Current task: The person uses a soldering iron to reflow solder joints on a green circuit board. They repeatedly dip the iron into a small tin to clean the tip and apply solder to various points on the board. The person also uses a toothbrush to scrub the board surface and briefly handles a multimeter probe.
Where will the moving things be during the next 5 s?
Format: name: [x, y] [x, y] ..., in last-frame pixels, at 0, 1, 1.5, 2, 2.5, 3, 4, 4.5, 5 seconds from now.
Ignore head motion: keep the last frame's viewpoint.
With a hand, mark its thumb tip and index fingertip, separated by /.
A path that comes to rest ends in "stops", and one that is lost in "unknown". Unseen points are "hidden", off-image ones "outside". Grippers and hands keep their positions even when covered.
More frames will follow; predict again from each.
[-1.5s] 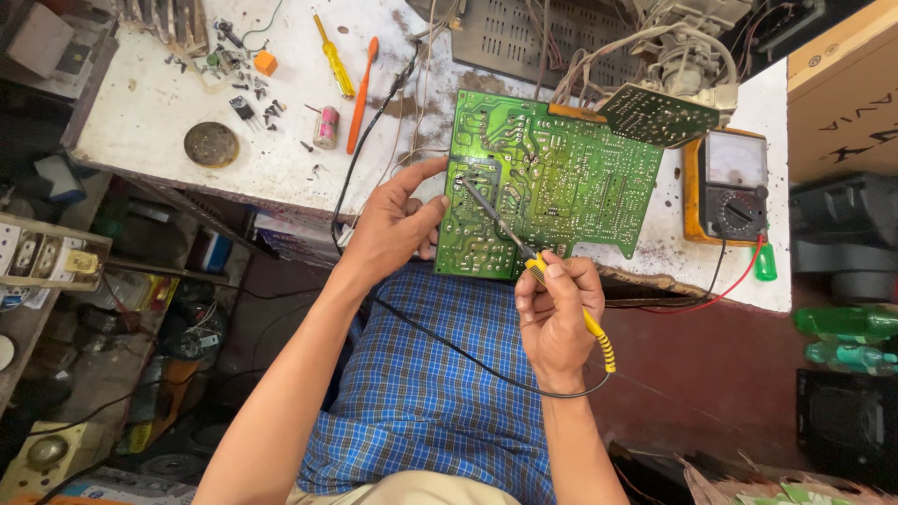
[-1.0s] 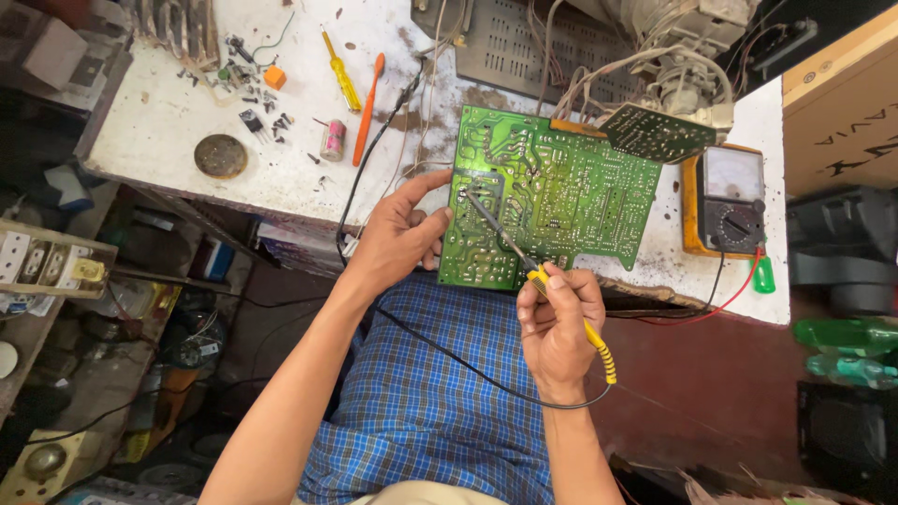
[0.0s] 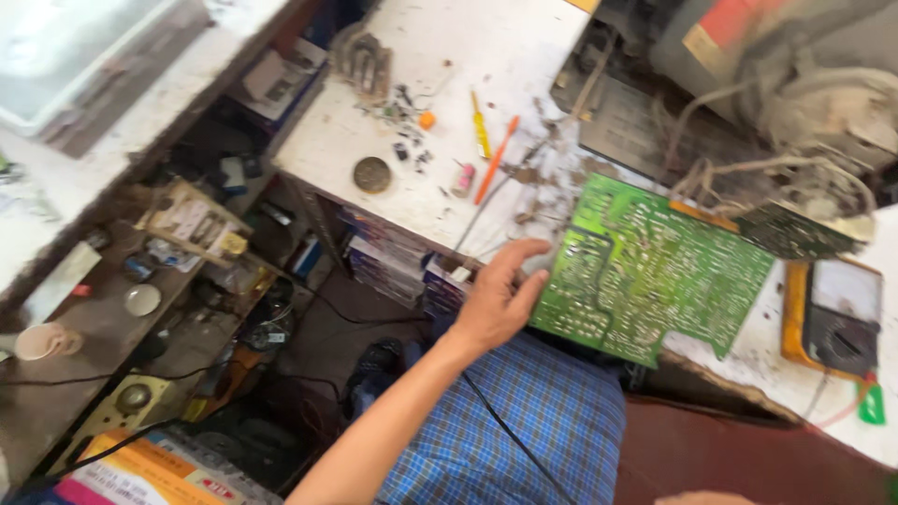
yellow-handled soldering iron: [593, 312] [401, 209] [403, 210] [403, 208] [411, 210] [414, 215] [405, 210] [407, 209] [427, 210]
right hand: [722, 446]/[710, 426] [388, 203]/[391, 194] [388, 204]/[392, 199] [386, 204]/[393, 196] [399, 205]/[403, 198] [403, 210]/[404, 203] [392, 206]/[392, 197] [398, 205]/[398, 198] [417, 203]/[415, 195]

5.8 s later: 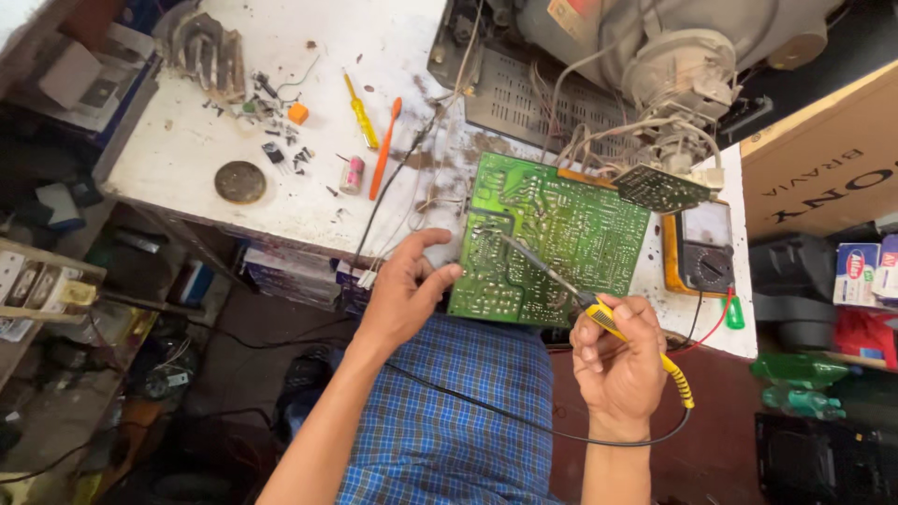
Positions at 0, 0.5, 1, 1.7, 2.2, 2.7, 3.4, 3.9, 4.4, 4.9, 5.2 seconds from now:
yellow-handled soldering iron: [596, 310] [569, 303] [564, 299] [554, 305] [553, 305] [550, 308] [549, 310] [551, 308] stops
left hand: [454, 271]/[446, 240] [461, 271]/[462, 246] [462, 271]/[464, 242] [466, 269]/[470, 212] stops
right hand: [626, 312]/[608, 305] [591, 302]/[578, 297] [584, 299]/[571, 296] [576, 304]/[566, 301] [570, 307]/[564, 304] [569, 309]/[561, 309] [568, 309]/[560, 309] [570, 309]/[562, 306] [576, 308]/[567, 305] stops

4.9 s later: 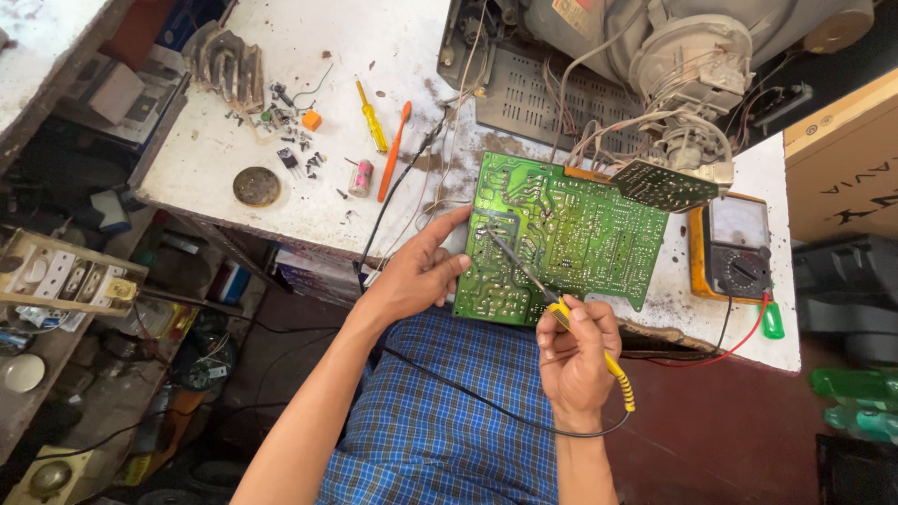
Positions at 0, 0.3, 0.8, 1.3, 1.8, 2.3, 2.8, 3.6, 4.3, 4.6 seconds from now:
yellow-handled soldering iron: [558, 309] [556, 308] [556, 313] [552, 318] [551, 319] [551, 317] [552, 316] [563, 305] [601, 315] [589, 315]
left hand: [466, 262]/[472, 209] [465, 263]/[471, 210] [467, 262]/[473, 210] [466, 263]/[472, 212] [465, 264]/[470, 212] [466, 264]/[472, 211] [466, 262]/[472, 210] [472, 256]/[476, 201] [344, 233]/[333, 214] [285, 204]/[224, 176]
right hand: [579, 311]/[572, 308] [580, 311]/[570, 306] [578, 315]/[569, 311] [571, 317]/[561, 317] [569, 318]/[560, 316] [570, 316]/[561, 318] [573, 317]/[564, 315] [580, 306]/[575, 314] [621, 325]/[613, 321] [607, 327]/[600, 324]

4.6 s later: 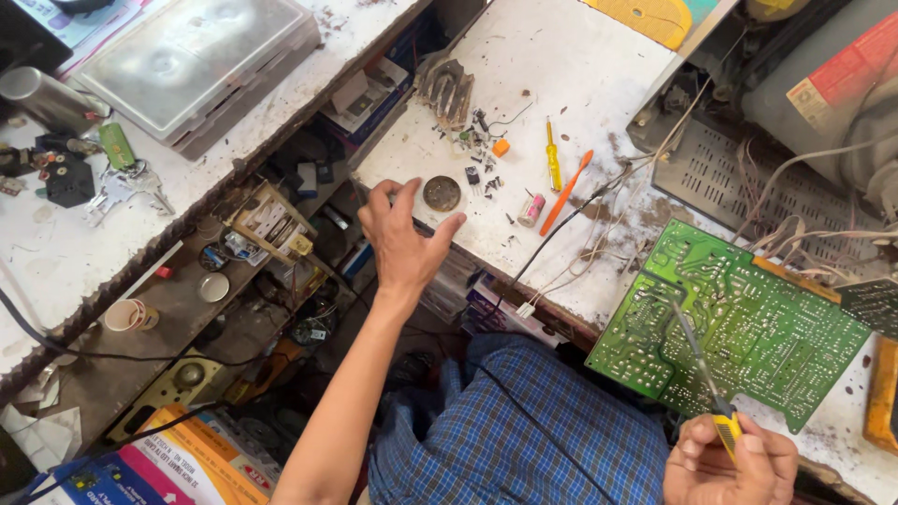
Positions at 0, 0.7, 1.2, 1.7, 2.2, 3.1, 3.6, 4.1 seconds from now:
yellow-handled soldering iron: [727, 424] [562, 309] [496, 261] [487, 257] [516, 255] [501, 242] [521, 227] [502, 228]
left hand: [457, 220]/[418, 183] [445, 226]/[430, 189] stops
right hand: [748, 445]/[740, 440] [573, 312]/[568, 300] [490, 259]/[487, 247] [483, 254]/[481, 243] [522, 255]/[516, 247] [498, 239]/[491, 230] [514, 220]/[507, 215] [493, 223]/[487, 219]

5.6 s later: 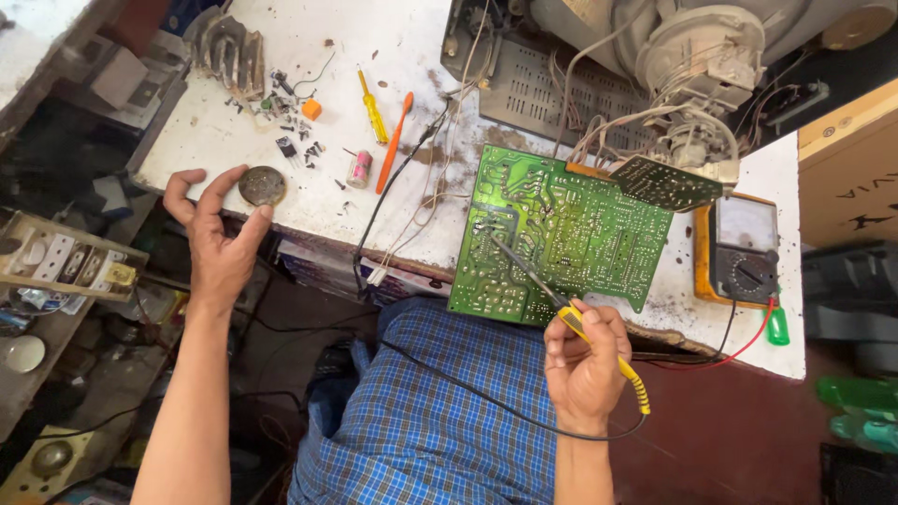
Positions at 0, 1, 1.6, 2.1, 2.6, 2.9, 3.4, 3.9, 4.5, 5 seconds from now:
yellow-handled soldering iron: [570, 316] [554, 311] [550, 315] [547, 317] stops
left hand: [267, 212]/[243, 175] [268, 212]/[247, 175] [267, 213]/[246, 174] [266, 213]/[245, 175] [267, 214]/[230, 173] [345, 246]/[332, 228] [460, 248]/[466, 229] stops
right hand: [594, 316]/[578, 311] [576, 315]/[567, 306] [571, 316]/[561, 312] [569, 319]/[559, 314] [568, 317]/[558, 313] [568, 318]/[559, 311] [567, 315]/[556, 309] [562, 319]/[552, 314] stops

